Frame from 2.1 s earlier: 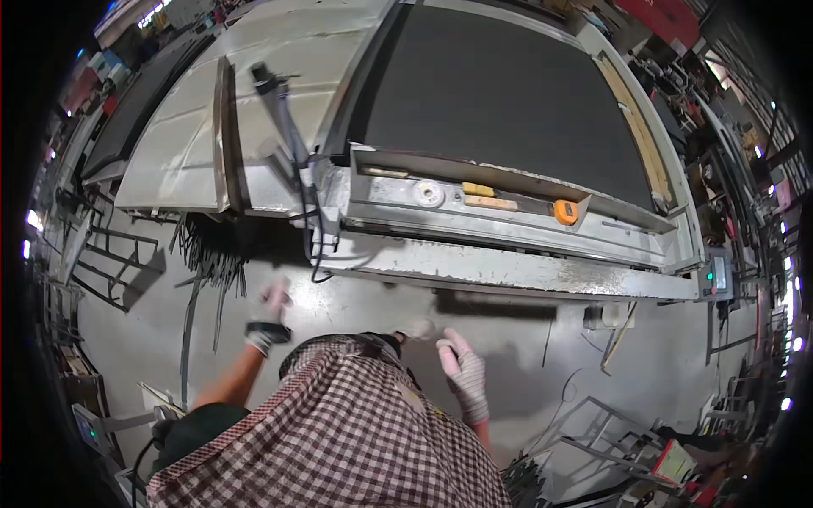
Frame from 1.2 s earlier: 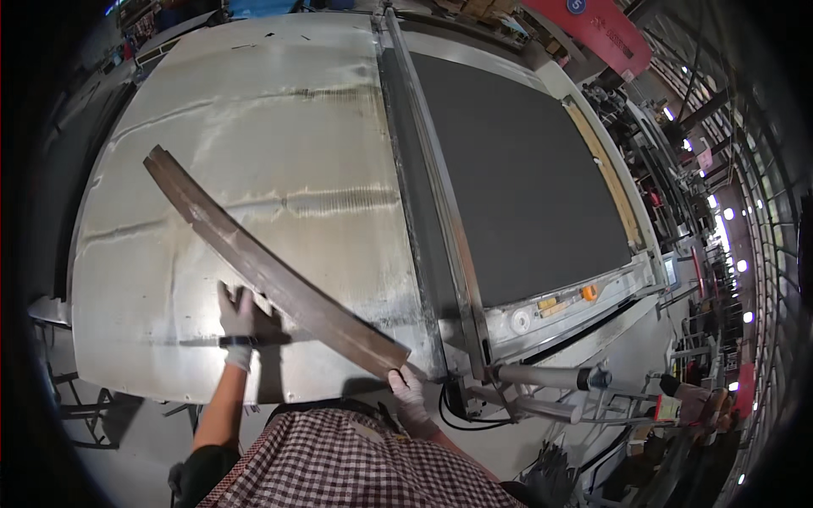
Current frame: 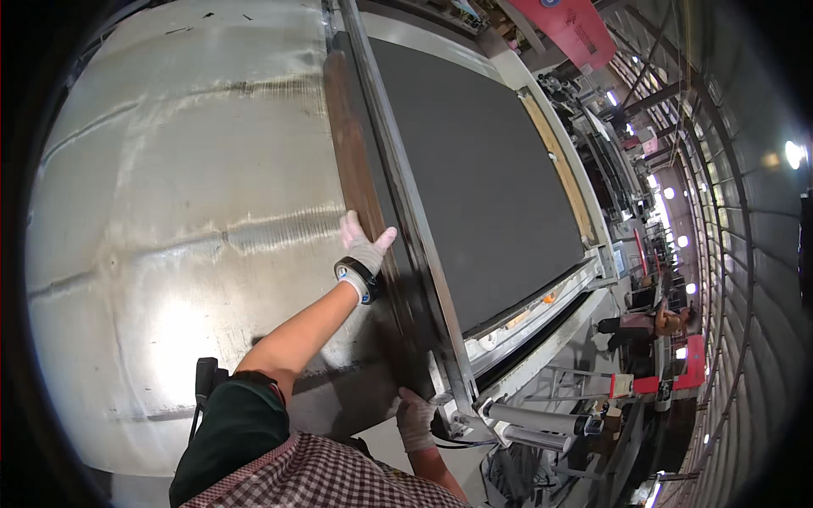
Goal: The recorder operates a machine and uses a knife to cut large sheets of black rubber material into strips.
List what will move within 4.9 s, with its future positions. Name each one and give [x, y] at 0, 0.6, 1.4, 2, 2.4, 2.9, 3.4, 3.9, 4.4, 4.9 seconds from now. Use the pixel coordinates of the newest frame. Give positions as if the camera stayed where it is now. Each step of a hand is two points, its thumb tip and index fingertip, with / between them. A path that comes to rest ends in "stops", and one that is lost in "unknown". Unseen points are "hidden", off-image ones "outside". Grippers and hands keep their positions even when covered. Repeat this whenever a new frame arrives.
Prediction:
long rusty metal bar: [370, 229] [351, 230] [356, 294] [501, 462] stops
left hand: [391, 230]/[350, 209] [337, 190]/[317, 180] [340, 300]/[306, 269] [573, 423]/[578, 412] [592, 304]/[597, 289] [566, 264]/[570, 251] [561, 269]/[563, 253] [572, 270]/[571, 258] [576, 358]/[577, 350] [536, 447]/[531, 446]
right hand: [401, 388]/[400, 383] [364, 368]/[370, 356] [353, 438]/[351, 424] [516, 422]/[509, 414] [575, 397]/[571, 395] [609, 317]/[609, 315] [616, 272]/[623, 268] [638, 266]/[640, 257] [682, 345]/[686, 344] [663, 419]/[670, 416]

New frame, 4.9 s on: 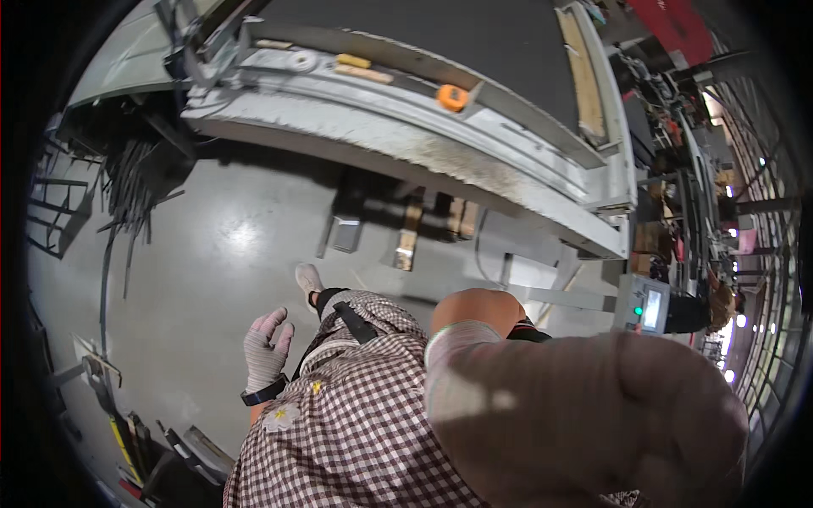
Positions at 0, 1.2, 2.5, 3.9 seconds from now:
long rusty metal bar: [171, 25] [171, 25] hidden outside
left hand: [286, 330]/[279, 315] [130, 306]/[130, 300] [202, 27]/[194, 1] outside
right hand: outside [179, 422]/[178, 424] outside outside

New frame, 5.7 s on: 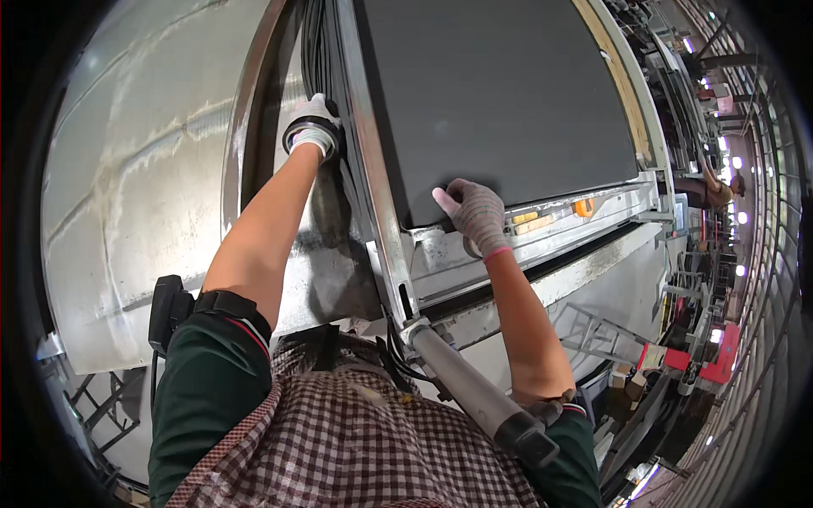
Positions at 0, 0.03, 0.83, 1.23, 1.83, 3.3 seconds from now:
long rusty metal bar: [250, 108] [250, 108] [250, 108] [250, 108] [250, 108] [220, 147]
bundle of thin black rubber strips: [318, 76] [314, 76] [252, 155] [204, 217] [165, 230] [183, 234]
left hand: [332, 120]/[322, 107] [331, 118]/[318, 105] [250, 284]/[258, 284] [241, 340]/[250, 332] [177, 373]/[186, 365] [316, 195]/[298, 168]

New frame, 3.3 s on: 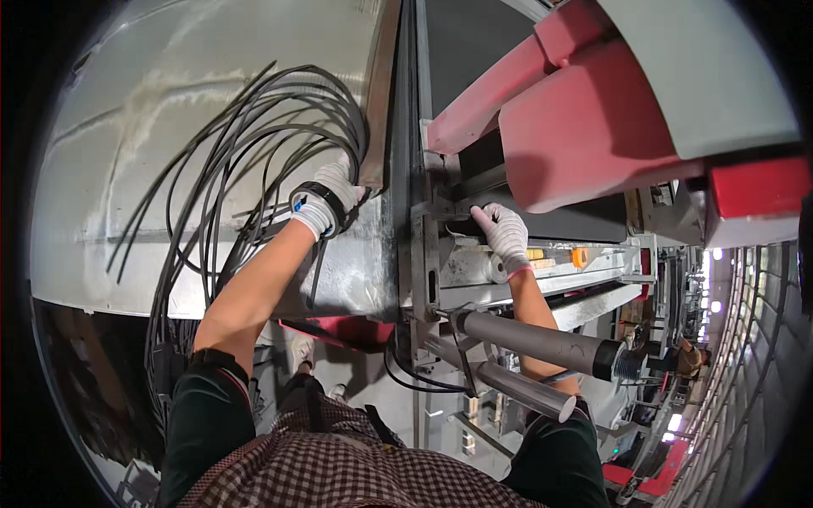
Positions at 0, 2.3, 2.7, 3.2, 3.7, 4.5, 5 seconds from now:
left hand: [362, 190]/[351, 161] outside unknown
right hand: [478, 215]/[488, 226] outside outside unknown

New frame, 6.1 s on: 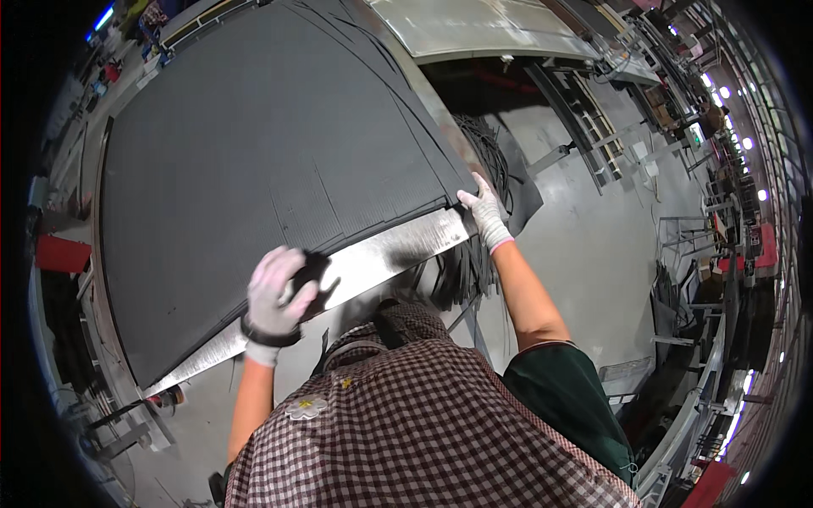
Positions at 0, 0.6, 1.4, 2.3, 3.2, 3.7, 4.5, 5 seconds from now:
black rubber offcut strip: [426, 133] [426, 133] [426, 133] [412, 117] [441, 149] [462, 167] [541, 262] hidden
left hand: [310, 286]/[300, 258] [353, 239]/[336, 198] [435, 210]/[435, 168] [433, 202]/[436, 188] [430, 187]/[425, 162] [413, 181]/[416, 166] [411, 172]/[417, 159] [415, 169]/[418, 159]
right hand: [457, 193]/[469, 175] [448, 195]/[464, 168] [439, 203]/[451, 174] [403, 128]/[409, 122] [435, 165]/[438, 160] [446, 205]/[451, 197] [549, 250]/[529, 246] [471, 238]/[475, 225]

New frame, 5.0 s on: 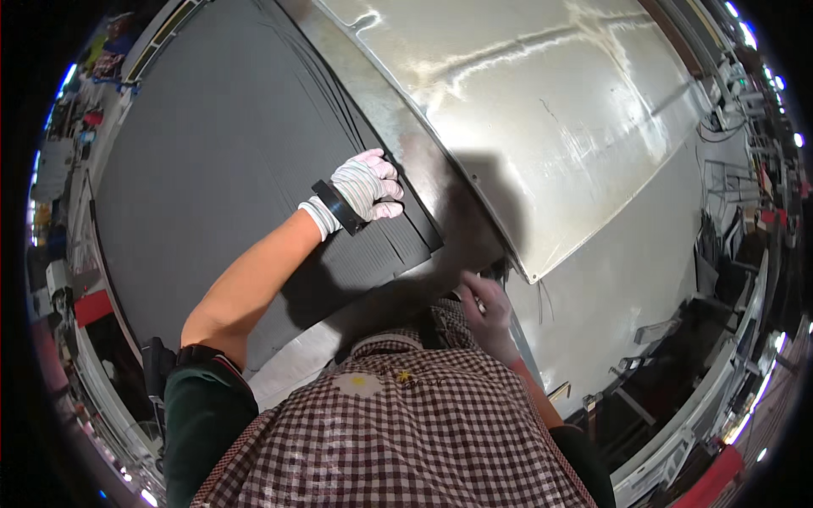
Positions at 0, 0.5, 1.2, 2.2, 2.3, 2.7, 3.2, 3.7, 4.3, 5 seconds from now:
stacked bunch of cut black rubber strips: [381, 165] [353, 131] [351, 137] [360, 147] [360, 147] [352, 137] [377, 154] [377, 163] [372, 155] [371, 163]
left hand: [394, 212]/[397, 197] [333, 132]/[341, 122] [310, 96]/[326, 78] [377, 255]/[388, 216] [377, 254]/[388, 216] [381, 250]/[391, 214] [385, 241]/[400, 213] [375, 230]/[384, 212] [371, 221]/[380, 204] [379, 208]/[383, 194]
right hand: [463, 291]/[467, 277] [396, 236]/[401, 216] [404, 258]/[405, 233] [412, 244]/[415, 231] [413, 243]/[415, 231] [407, 209]/[409, 197] [405, 189]/[421, 177] [391, 184]/[404, 180] [388, 174]/[387, 182] [392, 185]/[387, 181]

